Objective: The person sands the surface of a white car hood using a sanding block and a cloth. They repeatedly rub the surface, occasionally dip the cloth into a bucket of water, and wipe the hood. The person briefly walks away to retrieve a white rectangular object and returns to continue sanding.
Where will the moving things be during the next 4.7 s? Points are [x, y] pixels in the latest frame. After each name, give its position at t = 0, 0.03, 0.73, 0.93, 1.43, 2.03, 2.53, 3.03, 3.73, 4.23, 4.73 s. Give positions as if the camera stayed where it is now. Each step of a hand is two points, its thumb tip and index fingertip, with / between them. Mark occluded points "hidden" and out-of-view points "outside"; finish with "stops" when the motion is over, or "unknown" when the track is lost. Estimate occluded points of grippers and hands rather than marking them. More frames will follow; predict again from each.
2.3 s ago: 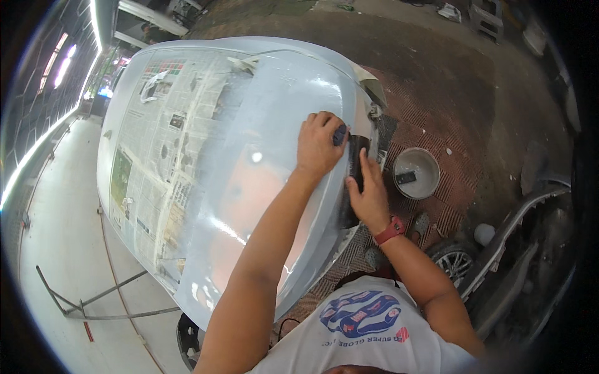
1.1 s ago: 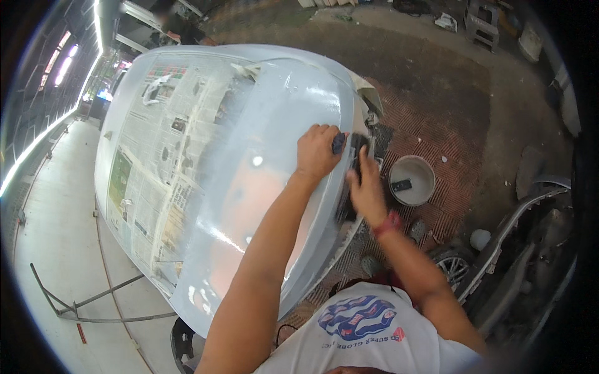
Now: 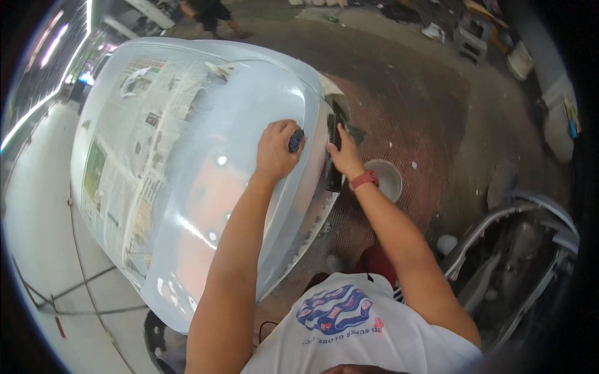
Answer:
long black sanding block: [334, 154] [341, 150] [412, 155] [435, 172] [434, 152] [447, 166] [417, 165] [379, 176] [437, 178] [426, 194] [371, 205]
dark blue cloth: [296, 140] [300, 137] [391, 154] [420, 164] [421, 143] [435, 157] [402, 158] [363, 171] [427, 172] [415, 191] [352, 207]
primer-grey trunk lid with pink patches: [239, 192] [239, 192] [239, 192] [239, 192] [240, 210] [246, 214] [236, 207] [226, 181] [230, 165] [229, 167] [258, 161]
left hand: [303, 137]/[298, 129] [306, 134]/[301, 126] [329, 183]/[330, 168] [271, 267]/[291, 248] [242, 304]/[254, 278] [239, 299]/[245, 268] [222, 320]/[233, 287] [200, 335]/[213, 302] [227, 289]/[229, 274] [223, 276]/[247, 258] [336, 204]/[351, 201]
right hand: [328, 149]/[341, 128] [336, 140]/[348, 121] [419, 135]/[392, 135] [440, 152]/[420, 152] [444, 135]/[427, 136] [456, 146]/[441, 147] [422, 145]/[407, 150] [380, 154]/[363, 163] [444, 166]/[429, 168] [436, 179]/[422, 182] [374, 188]/[359, 197]

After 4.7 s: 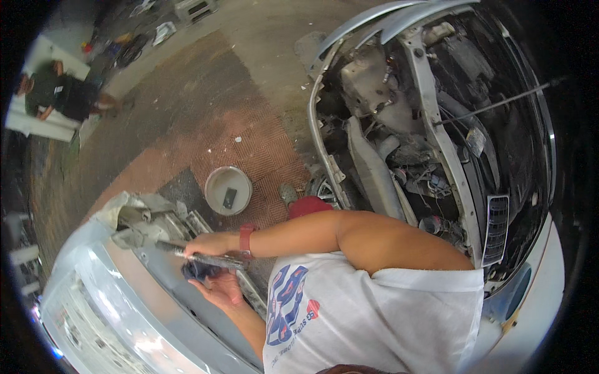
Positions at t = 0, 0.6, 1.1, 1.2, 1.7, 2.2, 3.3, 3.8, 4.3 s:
long black sanding block: [201, 256] [367, 126] [458, 141] [455, 131] hidden hidden hidden hidden hidden
dark blue cloth: [197, 270] [212, 250] [238, 268] [240, 268] [239, 250] [259, 130] [243, 1] [223, 11] [213, 18]
left hand: [189, 282]/[198, 262] [202, 242]/[208, 239] [234, 263]/[231, 256] [237, 265]/[234, 258] [233, 247]/[229, 243] [245, 129]/[236, 117] [180, 140]/[185, 147] [149, 113]/[155, 120] [129, 106]/[130, 116]
right hand: [184, 253]/[193, 260] [367, 148]/[373, 116] [454, 147]/[462, 132] [449, 139]/[457, 125] [448, 128]/[464, 119] [263, 104]/[246, 112] outside [264, 59]/[269, 62] [208, 21]/[213, 20]

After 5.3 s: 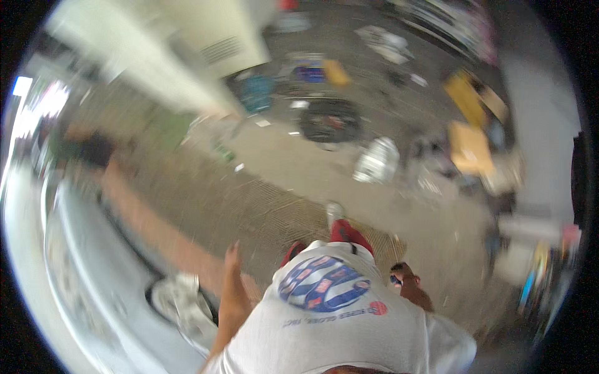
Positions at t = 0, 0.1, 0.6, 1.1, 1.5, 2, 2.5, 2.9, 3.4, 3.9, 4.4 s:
dark blue cloth: [395, 279] [412, 241] [341, 122] [276, 147] [222, 128] [143, 131] [156, 146] [146, 138] [106, 117] [115, 141] [92, 103]
left hand: [244, 243]/[240, 244] [251, 237]/[247, 237] [259, 257]/[264, 261] [213, 253]/[219, 256] [186, 237]/[192, 243] [156, 223]/[163, 225] [125, 221]/[130, 224] [111, 201]/[115, 204] [103, 185]/[106, 188] [87, 175]/[89, 177] [89, 157]/[92, 160]
right hand: [392, 270]/[394, 270] [398, 241]/[401, 238] [339, 130]/[338, 118] [278, 152]/[275, 142] [219, 134]/[221, 127] [144, 135]/[142, 130] [153, 152]/[159, 145] [141, 146]/[147, 141] [105, 122]/[107, 118] [113, 143]/[117, 139] [92, 106]/[92, 102]

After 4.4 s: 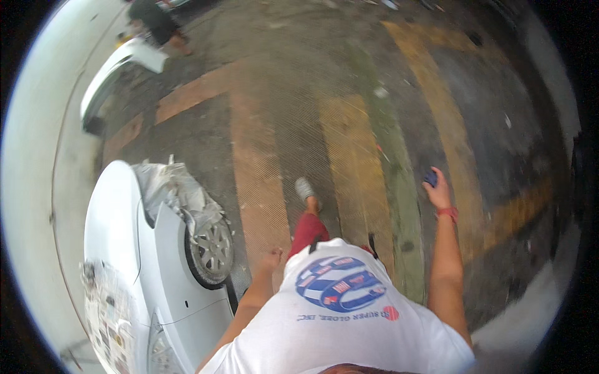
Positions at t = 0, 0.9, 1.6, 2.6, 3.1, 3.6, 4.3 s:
dark blue cloth: [431, 178] [383, 94] outside outside outside outside outside
left hand: [279, 248]/[277, 250] [258, 69]/[259, 78] outside outside outside outside outside
right hand: [424, 185]/[431, 170] [382, 91]/[383, 94] [325, 4]/[334, 8] outside outside outside outside

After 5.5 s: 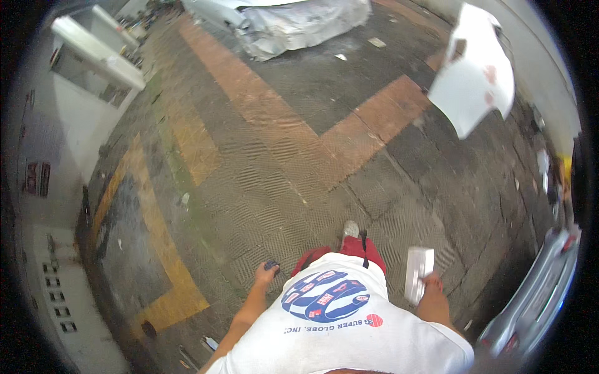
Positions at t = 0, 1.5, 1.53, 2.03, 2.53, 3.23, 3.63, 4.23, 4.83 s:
dark blue cloth: [271, 266] [181, 101] [179, 102] [158, 76] [159, 54] [149, 45] [152, 35] [148, 29] [154, 16]
white rectangular foam block: [418, 274] [195, 12] [192, 13] [228, 41] [185, 2] [194, 18] outside [176, 8] outside
left hand: [274, 262]/[266, 259] [183, 99]/[183, 104] [180, 98]/[180, 103] [158, 74]/[158, 77] [155, 55]/[157, 54] [147, 44]/[149, 45] [149, 36]/[151, 36] [146, 29]/[147, 29] [152, 16]/[154, 16]
right hand: [413, 276]/[427, 269] [210, 17]/[213, 11] [206, 17]/[209, 11] [225, 47]/[236, 45] [191, 4]/[194, 0] [191, 21]/[198, 20] [180, 0]/outside [176, 10]/[180, 8] outside

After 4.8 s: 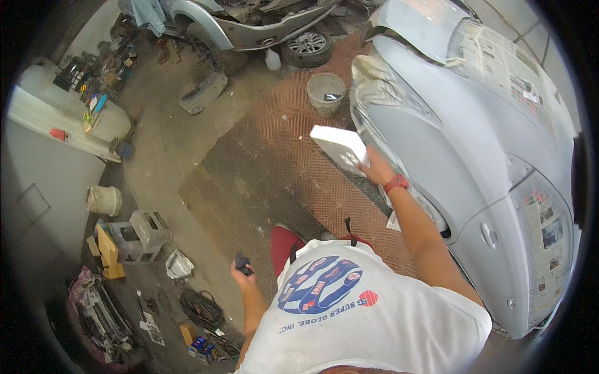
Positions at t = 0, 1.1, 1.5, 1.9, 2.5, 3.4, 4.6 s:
dark blue cloth: [243, 265] [265, 55] [285, 27] [299, 26] [330, 40] [374, 51] [381, 57]
white rectangular foam block: [341, 149] [322, 52] [315, 25] [323, 32] [350, 40] [380, 50] hidden
primer-grey trunk lid with pink patches: [421, 23] [421, 23] [421, 23] [421, 23] [420, 29] [449, 45] [435, 54]
left hand: [231, 260]/[237, 257] [267, 46]/[269, 54] [292, 16]/[298, 29] [309, 22]/[307, 32] [339, 36]/[333, 42] [379, 46]/[375, 54] [387, 53]/[386, 59]
right hand: [360, 167]/[366, 151] [321, 59]/[333, 61] [327, 24]/[324, 28] [340, 34]/[345, 46] [369, 53]/[372, 64] [362, 48]/[362, 60] [364, 57]/[362, 72]

